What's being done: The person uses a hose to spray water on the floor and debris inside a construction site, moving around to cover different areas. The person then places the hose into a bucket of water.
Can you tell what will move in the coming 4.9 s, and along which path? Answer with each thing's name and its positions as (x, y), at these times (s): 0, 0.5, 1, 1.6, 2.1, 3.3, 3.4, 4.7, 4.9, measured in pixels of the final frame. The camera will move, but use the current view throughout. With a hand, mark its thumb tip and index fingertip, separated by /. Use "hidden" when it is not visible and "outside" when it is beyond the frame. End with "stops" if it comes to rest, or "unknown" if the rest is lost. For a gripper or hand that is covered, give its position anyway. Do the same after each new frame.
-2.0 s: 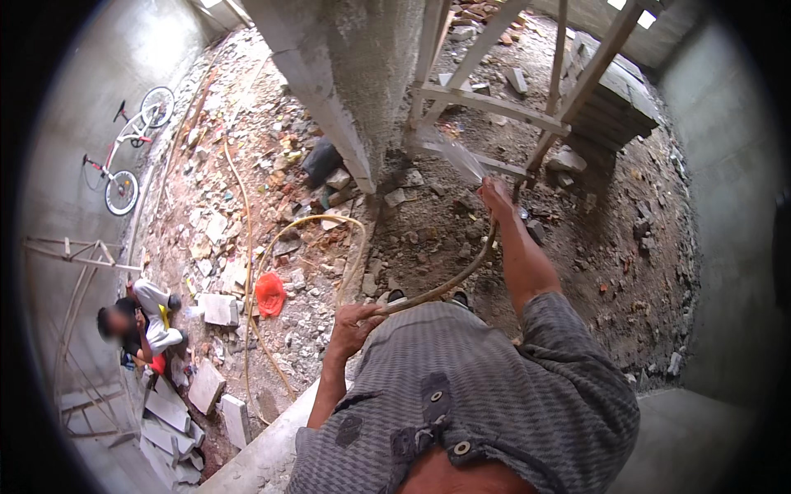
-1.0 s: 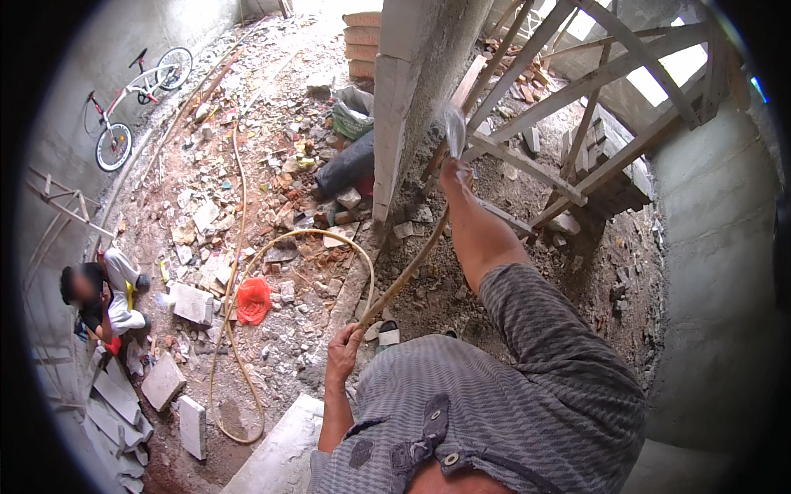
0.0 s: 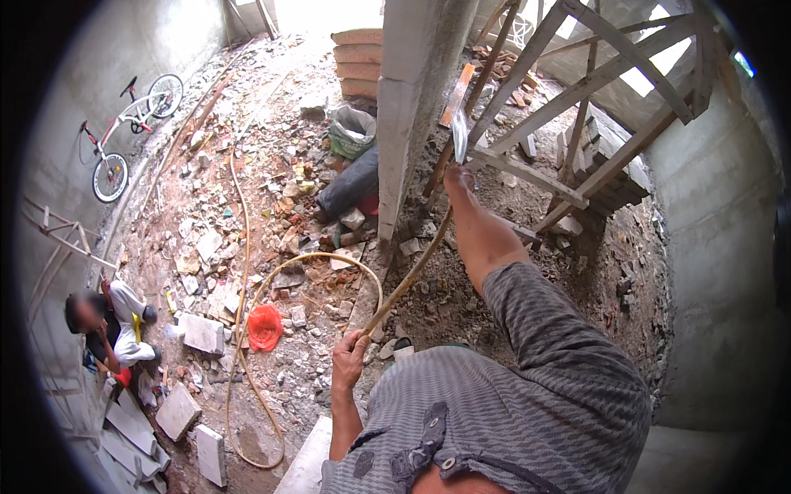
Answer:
yellow water hose: (413, 275) (429, 309) (477, 309) (554, 286) (569, 275) (578, 267) (578, 269) (581, 229) (578, 220)
left hand: (367, 337)/(365, 333) (371, 367)/(369, 359) (411, 346)/(408, 341) (537, 250)/(530, 255) (574, 179)/(570, 199) (578, 182)/(582, 193) (585, 177)/(584, 186) (576, 253)/(565, 256) (570, 247)/(561, 248)
right hand: (458, 164)/(456, 174) (456, 225)/(459, 230) (534, 222)/(525, 233) (598, 199)/(588, 208) (586, 210)/(576, 216) (584, 201)/(581, 205) (583, 203)/(580, 207) (579, 170)/(579, 179) (584, 162)/(583, 170)

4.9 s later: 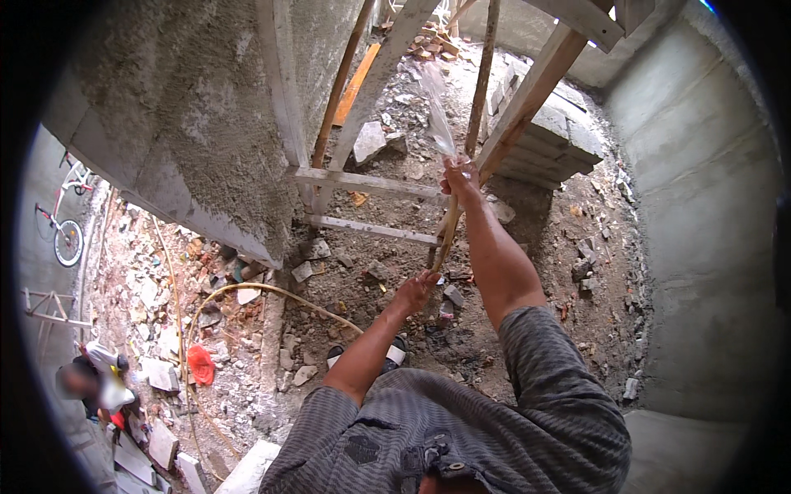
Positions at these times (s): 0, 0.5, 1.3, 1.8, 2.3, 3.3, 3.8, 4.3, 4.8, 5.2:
yellow water hose: (446, 241) (437, 261) (426, 279) (409, 295) (399, 282) (391, 279) (370, 272) (333, 227) (328, 217) (335, 229)
left hand: (437, 279)/(432, 275) (429, 283)/(422, 287) (397, 315)/(393, 323) (362, 342)/(361, 345) (355, 330)/(350, 333) (348, 326)/(345, 330) (314, 314)/(309, 319) (271, 268)/(270, 278) (275, 251)/(276, 261) (274, 259)/(273, 271)
right hand: (448, 155)/(450, 167) (451, 188)/(449, 196) (433, 190)/(435, 194) (434, 195)/(433, 200) (461, 185)/(459, 182) (431, 176)/(434, 177) (428, 190)/(418, 198) (394, 153)/(393, 157) (400, 140)/(400, 148) (401, 165)/(400, 170)

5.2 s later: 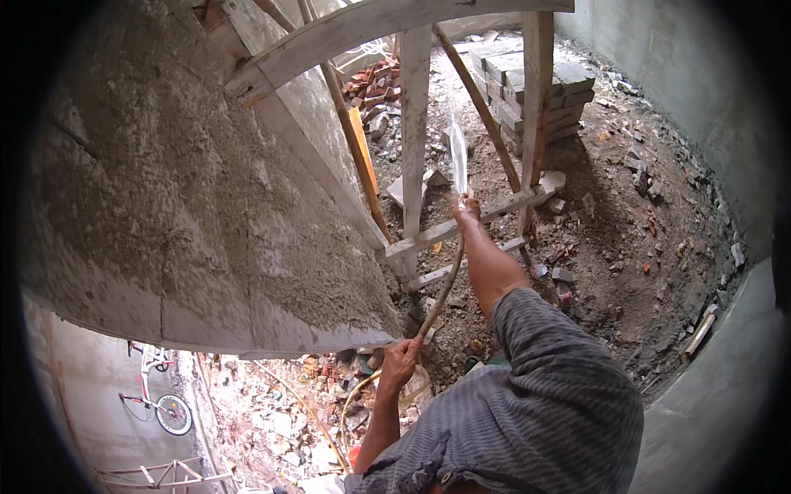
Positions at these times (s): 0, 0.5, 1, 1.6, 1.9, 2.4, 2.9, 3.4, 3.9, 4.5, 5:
yellow water hose: (449, 284) (451, 290) (451, 297) (447, 291) (453, 301) (519, 353) (561, 385) (565, 413) (570, 404) (620, 361) (641, 304)
left hand: (419, 340)/(421, 350) (420, 344)/(423, 354) (420, 348)/(424, 357) (420, 344)/(423, 356) (423, 349)/(427, 358) (478, 397)/(475, 397) (536, 437)/(529, 436) (548, 462)/(539, 463) (552, 451)/(543, 452) (594, 407)/(582, 406) (613, 333)/(601, 337)
right hand: (462, 198)/(462, 202) (464, 205)/(469, 208) (462, 200)/(465, 209) (458, 192)/(460, 197) (466, 199)/(469, 201) (533, 250)/(528, 265) (546, 290)/(542, 302) (539, 336)/(539, 349) (560, 323)/(556, 333) (627, 271)/(620, 281) (650, 235)/(643, 246)

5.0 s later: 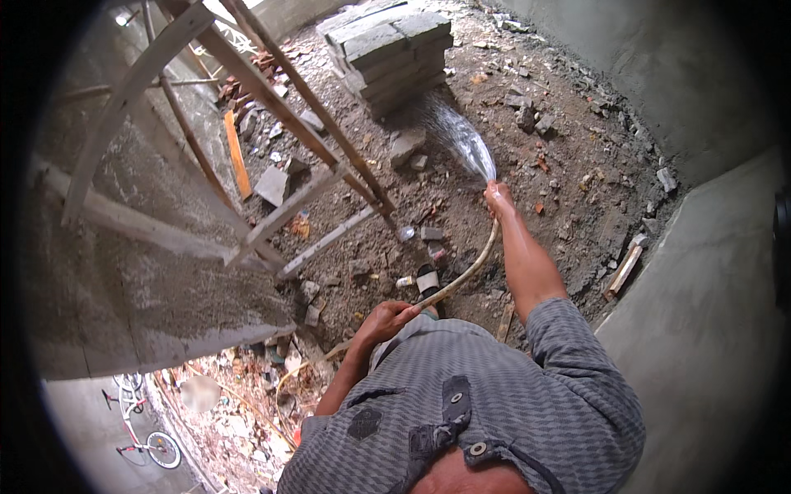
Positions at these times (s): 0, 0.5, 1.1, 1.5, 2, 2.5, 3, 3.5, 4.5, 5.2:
yellow water hose: (475, 266) (509, 195) (587, 109) (569, 78) (535, 40) (519, 28) (509, 22) (497, 9) (494, 18) (501, 24)
left hand: (416, 310)/(413, 313) (468, 210)/(459, 221) (573, 112)/(565, 125) (554, 78)/(550, 90) (517, 43)/(516, 54) (507, 29)/(505, 38) (503, 19)/(502, 27) (492, 16)/(492, 23) (488, 15)/(487, 24) (488, 20)/(487, 28)
right hand: (490, 180)/(485, 194) (523, 130)/(519, 142) (568, 56)/(568, 66) (553, 40)/(553, 45) (515, 13)/(517, 22) (501, 6)/(503, 14) (490, 3)/(490, 9) outside (481, 1)/(482, 5) (497, 8)/(496, 15)

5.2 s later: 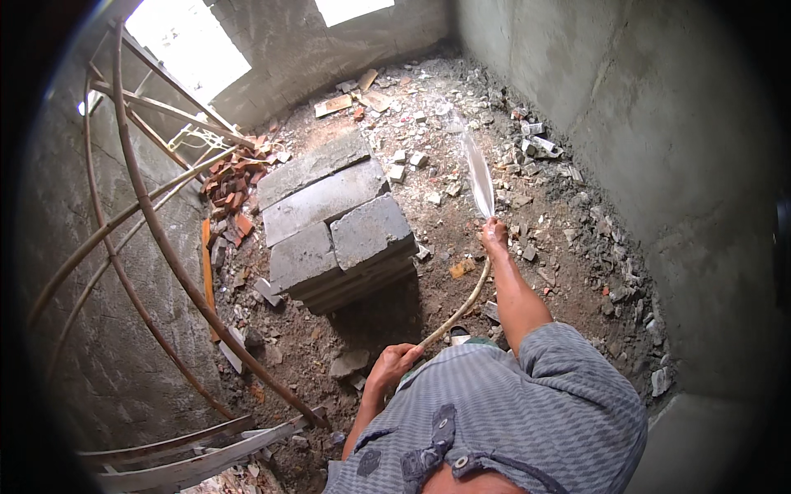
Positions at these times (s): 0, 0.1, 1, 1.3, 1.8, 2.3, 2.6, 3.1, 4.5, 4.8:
yellow water hose: (467, 304) (473, 308) (476, 322) (481, 329) (475, 325) (488, 334) (487, 331) (486, 311) (316, 214) (317, 209)
left hand: (421, 350)/(418, 353) (422, 352)/(419, 357) (430, 365)/(427, 368) (433, 367)/(430, 372) (430, 362)/(426, 366) (440, 359)/(434, 363) (441, 359)/(435, 364) (446, 356)/(442, 363) (291, 267)/(299, 274) (291, 263)/(299, 270)
right hand: (492, 220)/(488, 228) (494, 229)/(491, 235) (473, 236)/(475, 248) (480, 247)/(479, 261) (498, 243)/(493, 255) (539, 266)/(528, 274) (531, 260)/(523, 269) (475, 227)/(478, 238) (295, 143)/(305, 154) (294, 142)/(305, 154)

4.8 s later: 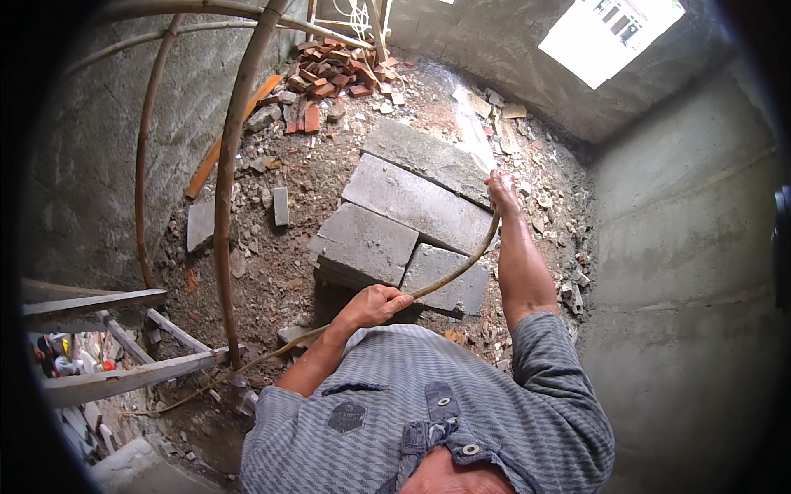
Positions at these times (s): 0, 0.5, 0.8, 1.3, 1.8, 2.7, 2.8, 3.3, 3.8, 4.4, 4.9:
yellow water hose: (467, 264) (475, 274) (480, 289) (478, 292) (478, 303) (467, 309) (471, 313) (473, 313) (463, 348) (474, 408) (466, 432)
left hand: (409, 300)/(403, 303) (416, 303)/(406, 304) (420, 310)/(411, 310) (419, 315)/(411, 314) (419, 318)/(409, 318) (417, 322)/(408, 324) (419, 325)/(409, 328) (422, 327)/(412, 329) (415, 353)/(403, 353) (439, 425)/(428, 421) (441, 457)/(429, 452)
right hand: (493, 165)/(485, 181) (512, 188)/(504, 202) (527, 216)/(517, 226) (525, 219)/(517, 228) (531, 240)/(520, 248) (527, 244)/(516, 251) (530, 252)/(518, 258) (531, 248)/(517, 256) (516, 297)/(503, 304) (515, 347)/(505, 355) (512, 367)/(500, 371)

